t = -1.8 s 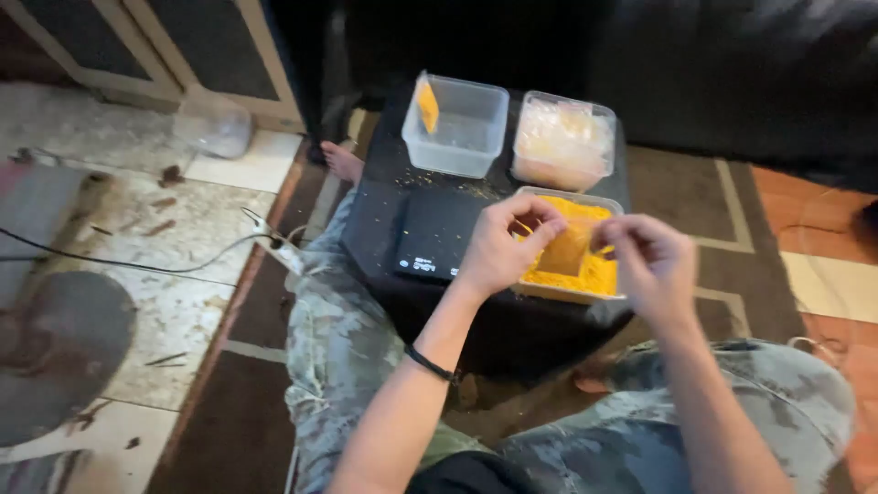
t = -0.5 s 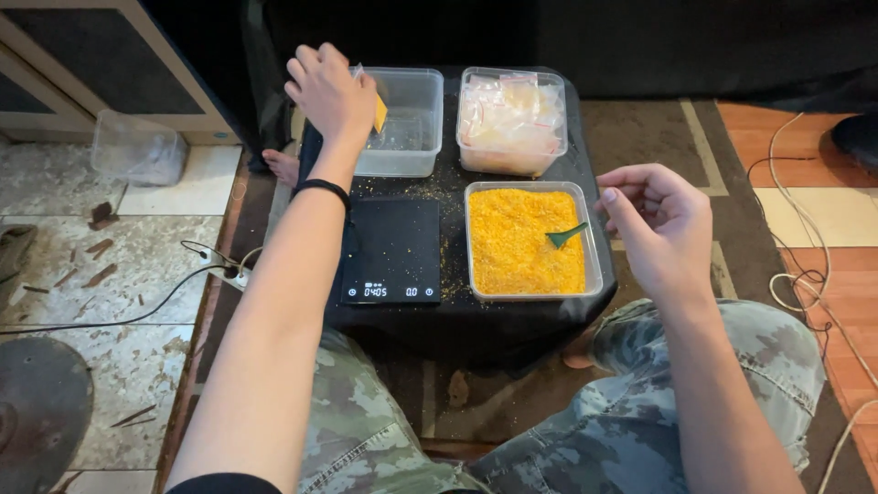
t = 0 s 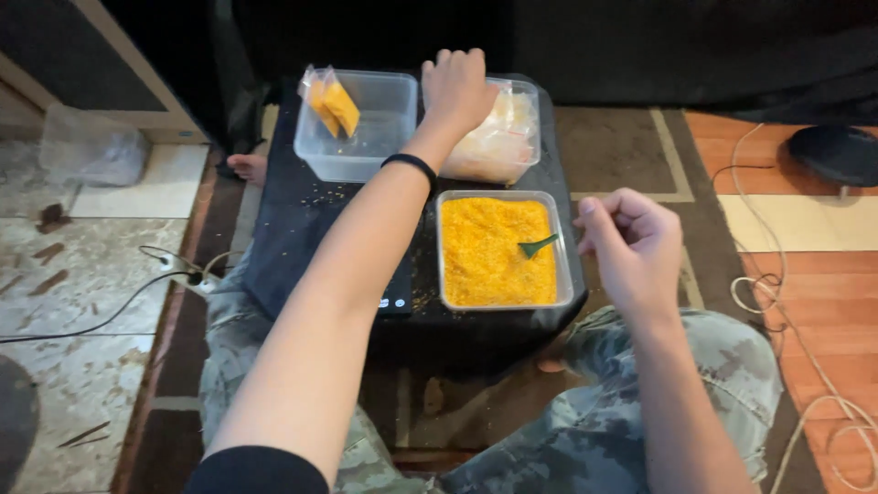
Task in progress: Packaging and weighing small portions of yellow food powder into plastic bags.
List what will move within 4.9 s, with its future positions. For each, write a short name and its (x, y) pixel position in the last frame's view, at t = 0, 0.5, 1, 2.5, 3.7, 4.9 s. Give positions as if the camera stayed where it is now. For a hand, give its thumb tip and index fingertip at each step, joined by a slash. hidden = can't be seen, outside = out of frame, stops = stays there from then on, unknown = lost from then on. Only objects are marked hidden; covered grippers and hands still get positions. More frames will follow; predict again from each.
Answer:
small clear zip bag: hidden hidden (492, 31) (469, 215) (475, 249) (445, 232)
left hand: (498, 80)/(479, 67) (482, 82)/(489, 73) (473, 11)/outside (490, 268)/(480, 253) (411, 217)/(428, 246) (399, 435)/(389, 433)
right hand: (586, 198)/(583, 228) (594, 200)/(584, 226) (626, 196)/(618, 191) (495, 238)/(497, 231) (525, 233)/(518, 205) (493, 213)/(488, 184)

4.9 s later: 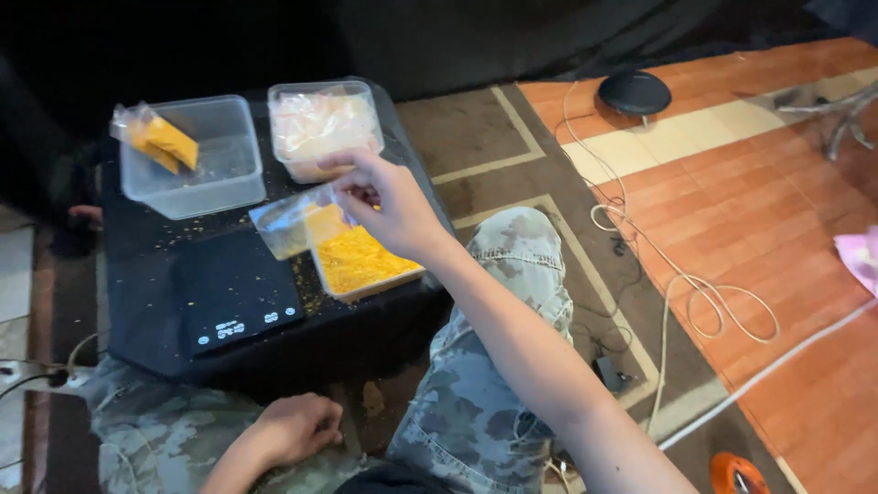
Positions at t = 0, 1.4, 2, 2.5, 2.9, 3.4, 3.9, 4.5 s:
small clear zip bag: (298, 222) (298, 253) (305, 258) (318, 243) (315, 243) (313, 243) (307, 256) (289, 263)
left hand: (338, 436)/(328, 439) (328, 241)/(300, 222) (334, 255)/(302, 222) (317, 253)/(295, 226) (295, 246)/(278, 221) (316, 262)/(256, 213) (328, 252)/(296, 229) (254, 238)/(293, 215)
right hand: (337, 194)/(322, 170) (411, 153)/(407, 181) (362, 193)/(360, 183) (344, 222)/(347, 225) (343, 229)/(345, 233) (345, 233)/(339, 229) (349, 227)/(347, 225) (386, 212)/(379, 215)

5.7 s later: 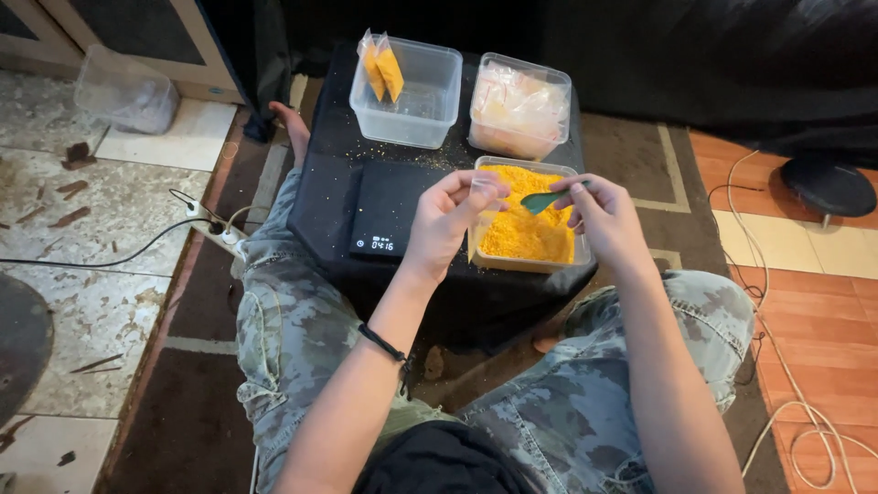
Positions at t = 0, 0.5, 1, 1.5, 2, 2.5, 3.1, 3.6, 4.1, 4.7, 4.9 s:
small clear zip bag: (481, 209) (491, 217) (493, 212) (489, 210) (489, 213) (481, 210) (488, 215) (482, 212) (491, 217) stops
green plastic spoon: (549, 199) (568, 180) (552, 180) (540, 205) (548, 187) (549, 193) (549, 186) (550, 199) (557, 194) (548, 195) (563, 194)
left hand: (497, 186)/(499, 174) (522, 219)/(501, 192) (521, 216)/(500, 191) (517, 210)/(497, 189) (519, 222)/(500, 196) (508, 213)/(492, 192) (514, 221)/(495, 200) (513, 212)/(492, 193) (525, 219)/(509, 209) stops
right hand: (578, 188)/(554, 186) (608, 170)/(581, 167) (596, 171)/(569, 168) (568, 190)/(546, 191) (585, 176)/(559, 171) (583, 184)/(561, 178) (588, 177)/(559, 170) (585, 190)/(561, 185) (593, 182)/(567, 177) (594, 182)/(564, 178) (599, 187)/(576, 180)

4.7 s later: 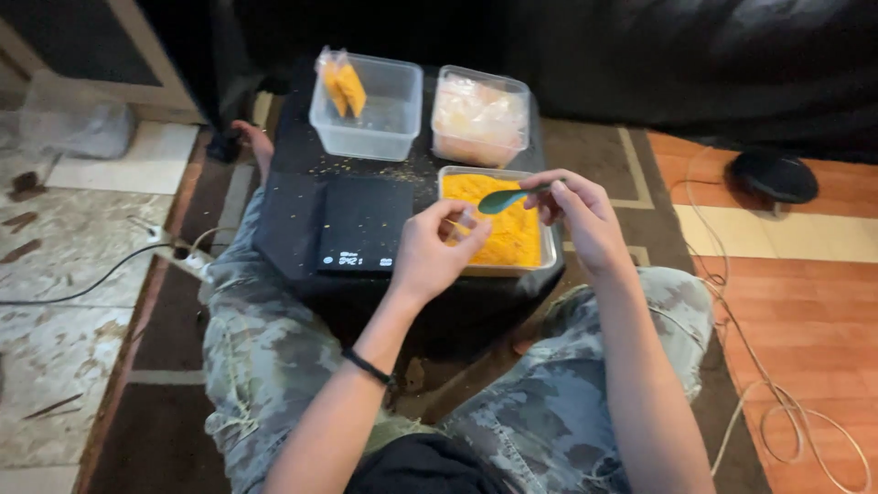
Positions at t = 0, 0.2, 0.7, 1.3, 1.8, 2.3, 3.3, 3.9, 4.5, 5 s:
right hand: (553, 184)/(525, 181) (559, 188)/(537, 183) (542, 195)/(518, 195) (553, 182)/(525, 177) (519, 203)/(495, 202) (555, 180)/(525, 174) (544, 193)/(518, 189) (563, 181)/(533, 174) (545, 191)/(518, 186) (548, 189)/(517, 184)

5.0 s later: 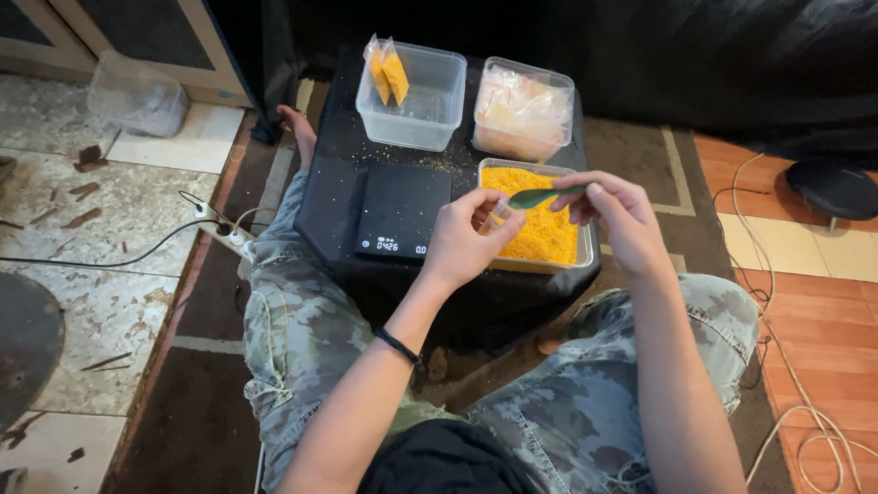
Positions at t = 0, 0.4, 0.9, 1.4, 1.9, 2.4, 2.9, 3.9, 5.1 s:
green plastic spoon: (543, 196) (546, 203) (561, 190) (561, 189) (544, 212) (549, 189) (552, 204) (546, 197) (549, 195)
right hand: (590, 187)/(558, 181) (579, 193)/(552, 188) (600, 183)/(570, 174) (605, 181)/(573, 175) (568, 200)/(539, 201) (595, 180)/(559, 173) (588, 193)/(559, 190) (588, 185)/(555, 181) (593, 184)/(558, 179)

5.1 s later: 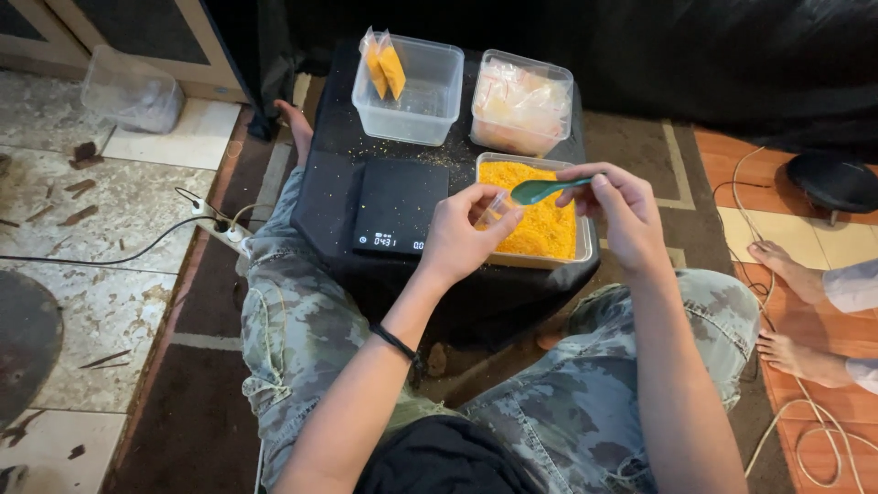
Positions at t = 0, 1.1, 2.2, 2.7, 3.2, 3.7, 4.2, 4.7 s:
green plastic spoon: (547, 188) (573, 173) (554, 195) (571, 171) (573, 183) (566, 188) (561, 174) (555, 196)
left hand: (522, 213)/(509, 199) (525, 205)/(521, 184) stops
right hand: (592, 177)/(557, 172) (618, 169)/(587, 157) (581, 186)/(552, 182) (620, 168)/(587, 154) (615, 178)/(585, 172) (605, 179)/(574, 175) (613, 168)/(578, 159) (587, 189)/(558, 184)

